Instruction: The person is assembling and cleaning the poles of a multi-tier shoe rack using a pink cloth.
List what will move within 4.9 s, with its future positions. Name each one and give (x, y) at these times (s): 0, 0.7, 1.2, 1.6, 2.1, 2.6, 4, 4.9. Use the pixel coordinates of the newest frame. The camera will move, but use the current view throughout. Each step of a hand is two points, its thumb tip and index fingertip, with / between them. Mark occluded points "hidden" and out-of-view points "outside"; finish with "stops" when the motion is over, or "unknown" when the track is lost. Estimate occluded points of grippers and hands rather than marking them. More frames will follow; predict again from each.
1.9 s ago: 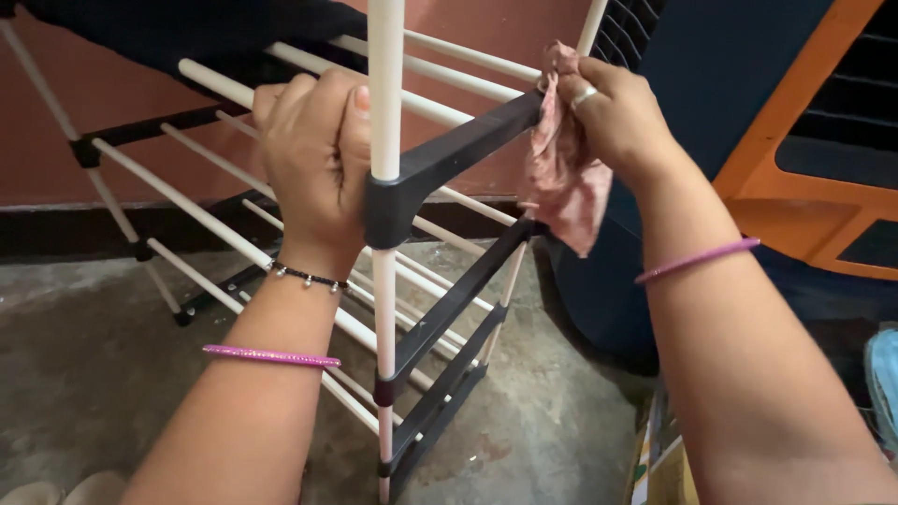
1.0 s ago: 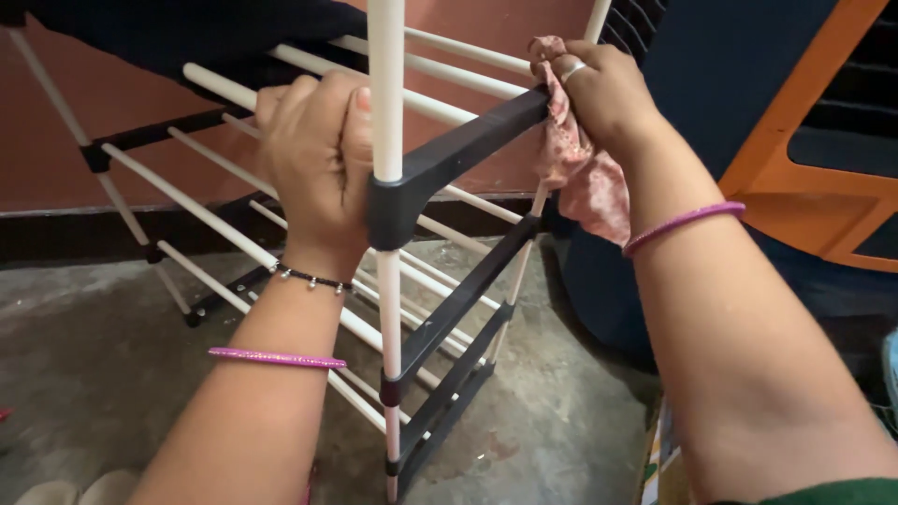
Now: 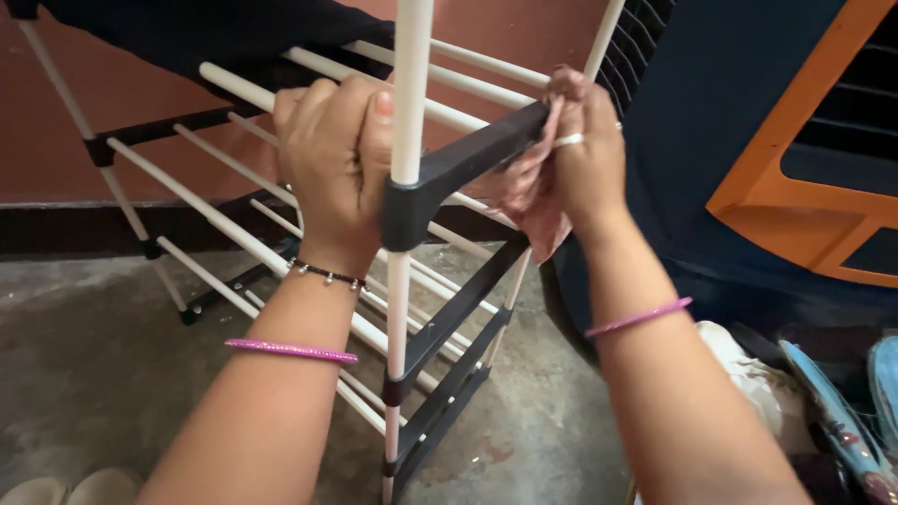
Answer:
pink cloth: (539, 171) (473, 179) (544, 164) (454, 196) (482, 175) (523, 175) (474, 269) (492, 275)
left hand: (384, 99)/(394, 118) (386, 96)/(396, 116) (379, 99)/(390, 118) (384, 101)/(392, 115) (393, 101)/(400, 120) (393, 101)/(400, 121) (416, 283)/(427, 285) (409, 288)/(419, 294)
right hand: (568, 94)/(557, 89) (491, 141)/(477, 120) (581, 79)/(568, 78) (481, 162)/(479, 126) (495, 148)/(496, 124) (564, 93)/(550, 88) (425, 333)/(419, 289) (454, 297)/(464, 285)

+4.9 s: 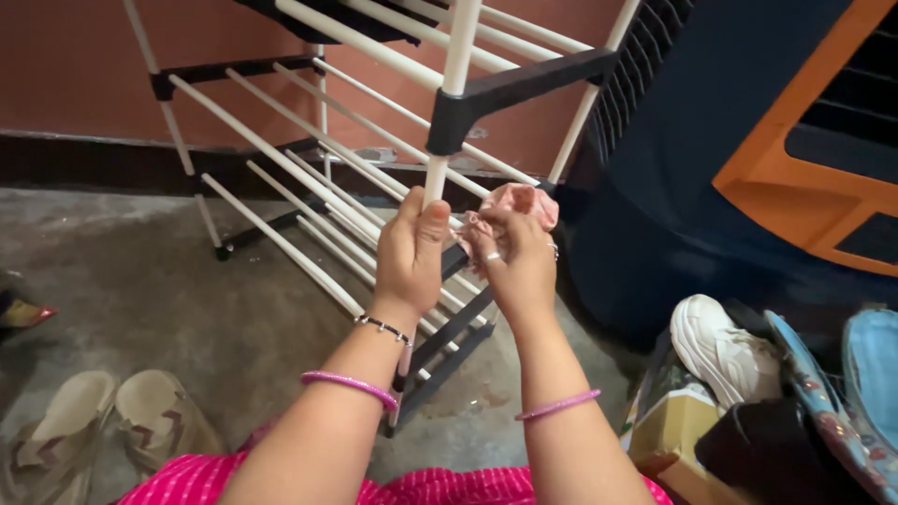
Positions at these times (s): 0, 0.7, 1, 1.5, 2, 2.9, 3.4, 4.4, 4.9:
pink cloth: (508, 213) (494, 224) (498, 224) (468, 225) (458, 284) (461, 301) (487, 293) (468, 281) (456, 298)
left hand: (438, 204)/(444, 219) (437, 210)/(448, 209) (438, 215)/(451, 213) (428, 203)/(438, 219) (428, 208)/(439, 226) (484, 216)/(479, 222) (481, 210)/(479, 208) (461, 212)/(451, 210) (461, 198)/(449, 198)
right hand: (472, 231)/(482, 222) (457, 255)/(462, 239) (462, 254)/(469, 234) (442, 252)/(450, 232) (447, 251)/(452, 227) (448, 259)/(466, 219) (465, 259)/(461, 227) (459, 239)/(466, 216) (444, 247)/(446, 228)

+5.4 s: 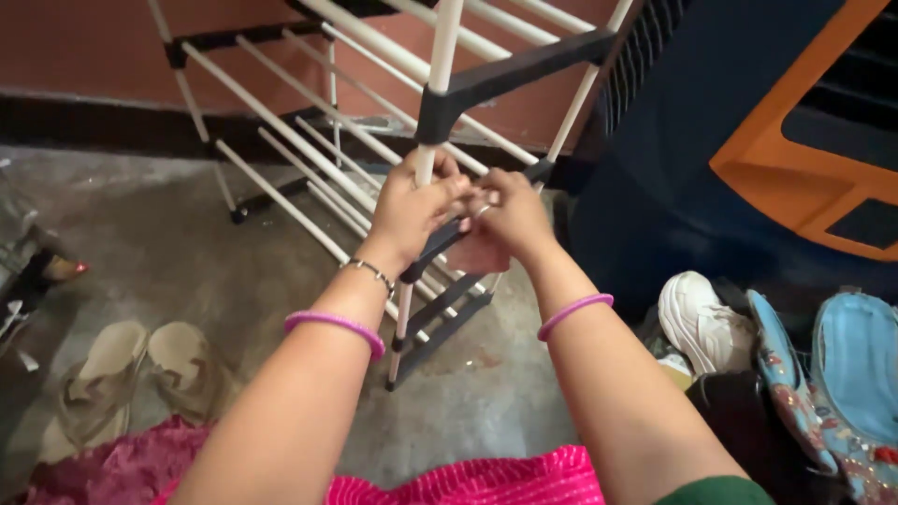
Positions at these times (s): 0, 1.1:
pink cloth: (477, 247) (454, 276)
right hand: (471, 205)/(478, 189) (448, 229)/(448, 199)

